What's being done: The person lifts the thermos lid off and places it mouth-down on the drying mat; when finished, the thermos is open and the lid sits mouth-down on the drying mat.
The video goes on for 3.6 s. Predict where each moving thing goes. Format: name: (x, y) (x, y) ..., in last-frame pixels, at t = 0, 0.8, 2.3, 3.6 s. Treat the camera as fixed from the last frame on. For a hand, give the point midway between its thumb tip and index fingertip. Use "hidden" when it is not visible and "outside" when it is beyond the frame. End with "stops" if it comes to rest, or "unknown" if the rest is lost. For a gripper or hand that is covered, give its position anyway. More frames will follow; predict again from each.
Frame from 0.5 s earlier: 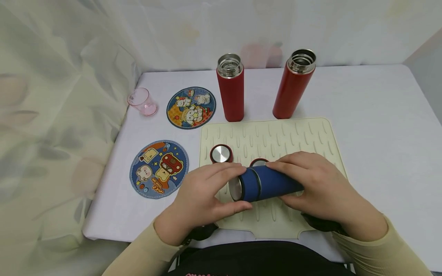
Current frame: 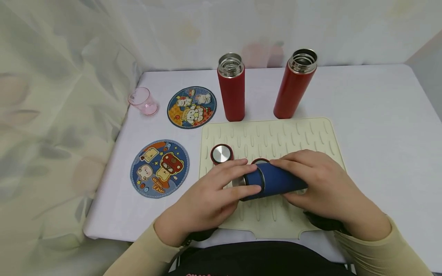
blue thermos body: (283, 178) (280, 179) (392, 129) (387, 130)
blue thermos lid with steel top: (250, 182) (242, 184) (228, 189) (229, 189)
left hand: (245, 194) (242, 187) (229, 190) (230, 190)
right hand: (273, 179) (271, 179) (401, 129) (393, 128)

